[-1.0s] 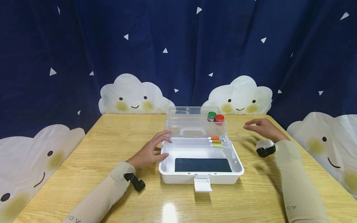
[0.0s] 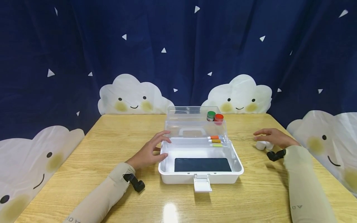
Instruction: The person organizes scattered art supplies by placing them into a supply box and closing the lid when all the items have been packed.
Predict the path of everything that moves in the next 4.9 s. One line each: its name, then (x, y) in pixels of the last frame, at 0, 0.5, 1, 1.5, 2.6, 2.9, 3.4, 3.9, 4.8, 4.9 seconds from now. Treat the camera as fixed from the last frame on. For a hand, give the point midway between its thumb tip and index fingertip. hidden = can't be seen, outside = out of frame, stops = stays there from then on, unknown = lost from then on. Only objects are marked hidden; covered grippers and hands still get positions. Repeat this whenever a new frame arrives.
small white paint jar: (261, 146) (261, 146) (261, 144) (261, 144) (258, 142) (257, 141) (255, 132) (250, 129) (242, 125) (242, 125)
right hand: (256, 136) (255, 141) (257, 145) (257, 146) (254, 143) (254, 142) (252, 132) (247, 129) (240, 126) (239, 125)

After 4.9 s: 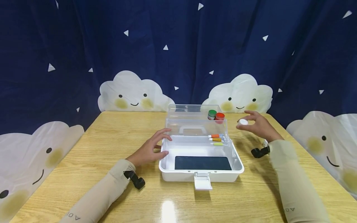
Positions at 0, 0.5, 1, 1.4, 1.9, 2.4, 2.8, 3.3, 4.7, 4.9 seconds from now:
small white paint jar: (243, 124) (238, 121) (234, 115) (229, 112) (219, 111) (211, 112) (207, 114) (207, 115) stops
right hand: (240, 125) (235, 121) (230, 115) (226, 112) (216, 112) (209, 113) (204, 115) stops

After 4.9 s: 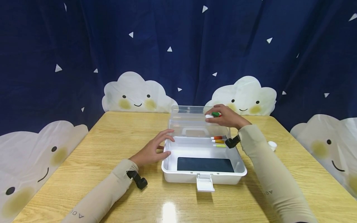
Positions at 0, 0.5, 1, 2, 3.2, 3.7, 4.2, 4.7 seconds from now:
right hand: (207, 119) (211, 118) (217, 118) (234, 115) (261, 121) (265, 127) (268, 132) (270, 136)

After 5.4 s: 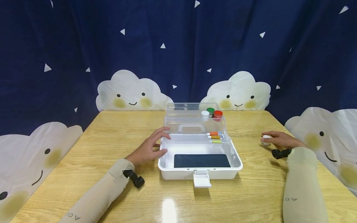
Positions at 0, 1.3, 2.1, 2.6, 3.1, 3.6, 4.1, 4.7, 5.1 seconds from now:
small white paint jar: (266, 140) (266, 140) (264, 135) (259, 127) (253, 120) (246, 118) (241, 115) (235, 113) (231, 112)
right hand: (264, 136) (263, 139) (261, 135) (256, 127) (249, 121) (243, 118) (238, 115) (234, 109) (229, 110)

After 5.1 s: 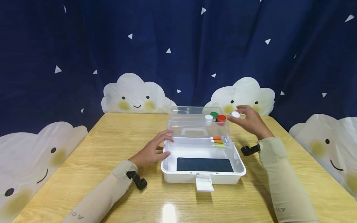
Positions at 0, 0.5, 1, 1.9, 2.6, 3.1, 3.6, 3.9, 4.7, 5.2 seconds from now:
small white paint jar: (235, 116) (228, 112) (218, 109) (202, 109) (199, 113) (200, 116) stops
right hand: (233, 114) (225, 111) (214, 109) (201, 110) (198, 116) (199, 116) (200, 117) (201, 116) (201, 116) (205, 116)

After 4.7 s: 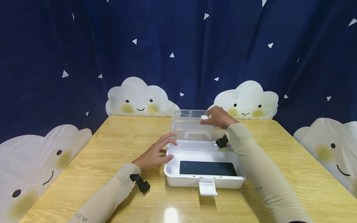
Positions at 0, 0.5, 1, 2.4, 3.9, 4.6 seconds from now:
left hand: (177, 150) (176, 150) (176, 150) (177, 150) (171, 135) (167, 123)
right hand: (204, 119) (208, 119) (214, 117) (233, 119) (232, 123) (233, 122)

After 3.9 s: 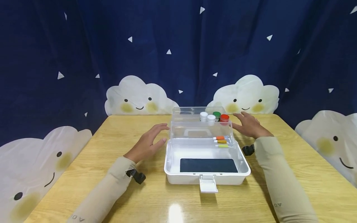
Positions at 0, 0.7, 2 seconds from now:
left hand: (169, 133) (166, 122) (169, 119)

